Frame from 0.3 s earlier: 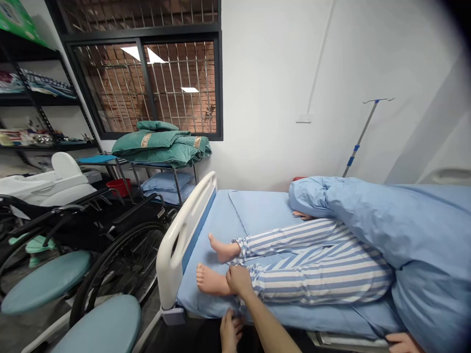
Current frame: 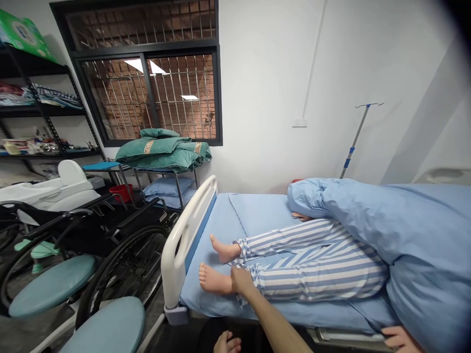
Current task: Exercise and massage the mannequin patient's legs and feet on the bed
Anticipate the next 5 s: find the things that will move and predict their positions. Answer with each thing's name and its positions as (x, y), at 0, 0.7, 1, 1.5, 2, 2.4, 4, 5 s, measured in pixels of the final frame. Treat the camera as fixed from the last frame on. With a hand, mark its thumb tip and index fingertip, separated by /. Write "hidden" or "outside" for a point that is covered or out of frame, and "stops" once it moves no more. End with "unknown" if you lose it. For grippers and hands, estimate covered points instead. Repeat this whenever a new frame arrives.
left hand: (229, 328)/(231, 331) (228, 290)/(229, 289) (220, 251)/(217, 239) (219, 238)/(220, 241) (218, 240)/(217, 242) (215, 242)/(214, 239) (215, 241)/(215, 243) (220, 242)/(219, 243)
right hand: (235, 275)/(233, 273) (233, 270)/(231, 267) (225, 259)/(225, 245) (226, 262)/(227, 250) stops

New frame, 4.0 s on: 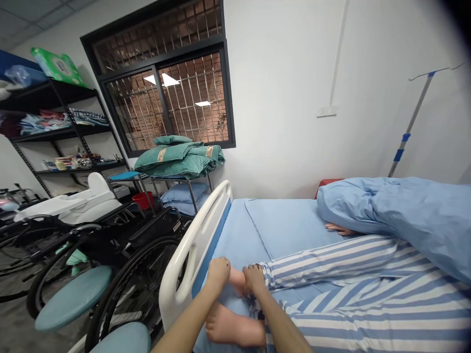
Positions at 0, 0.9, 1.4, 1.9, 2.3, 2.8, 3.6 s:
mannequin's left foot: (228, 327) (228, 327) (228, 327) (224, 337) (226, 336) (227, 309) (231, 284)
mannequin's right foot: (235, 279) (242, 283) (242, 276) (240, 269) stops
left hand: (226, 266)/(227, 267) (233, 265)/(232, 266) (223, 280)/(224, 266) (214, 306)/(211, 303) (214, 304)/(212, 301) (215, 281)/(212, 281) (220, 260)/(219, 265)

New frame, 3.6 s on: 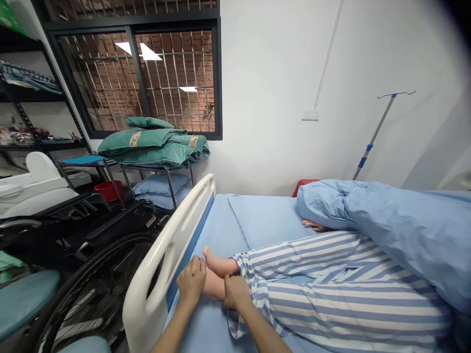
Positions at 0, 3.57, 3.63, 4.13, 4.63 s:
mannequin's left foot: (211, 284) (213, 290) (213, 289) (211, 294) (210, 306)
left hand: (201, 260)/(199, 264) (205, 263)/(203, 265) (203, 264)/(203, 265) (199, 272)/(200, 273) (197, 285)/(197, 276)
right hand: (227, 302)/(228, 282) (229, 302)/(227, 286) (229, 303)/(227, 285) (229, 308)/(226, 289) (229, 324)/(227, 302)

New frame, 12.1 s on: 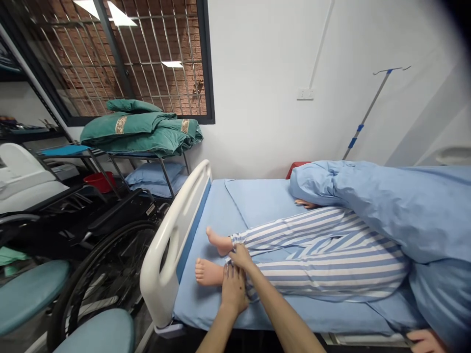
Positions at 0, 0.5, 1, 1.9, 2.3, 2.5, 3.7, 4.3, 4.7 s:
left hand: (247, 293)/(243, 266) (241, 291)/(246, 278) (241, 289)/(243, 267) (243, 254)/(244, 259) (237, 226)/(236, 233) (243, 226)/(242, 232) (304, 218)/(303, 221) (241, 228)/(242, 234) (245, 221)/(246, 224)
right hand: (231, 254)/(231, 249) (224, 274)/(218, 268) (245, 303)/(236, 292) (265, 290)/(271, 301) (241, 224)/(243, 232) (249, 223)/(249, 229) (323, 206)/(321, 210) (260, 230)/(261, 234) (252, 219)/(251, 224)

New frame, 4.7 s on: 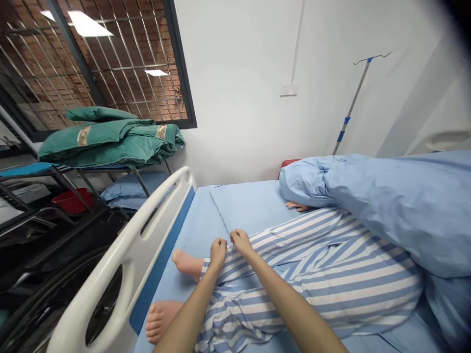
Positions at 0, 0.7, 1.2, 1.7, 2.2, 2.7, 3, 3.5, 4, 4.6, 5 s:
left hand: (224, 238)/(226, 243) (289, 218)/(291, 221) (261, 224)/(263, 228) (215, 240)/(217, 245) (256, 224)/(258, 227) unknown
right hand: (233, 235)/(232, 241) (299, 210)/(297, 215) (315, 215)/(314, 220) (223, 238)/(221, 245) (270, 221)/(270, 226) (313, 208)/(312, 213) (330, 220)/(330, 224) (281, 256)/(280, 263) (218, 292)/(214, 308) (288, 286)/(285, 302) (333, 277)/(328, 289)

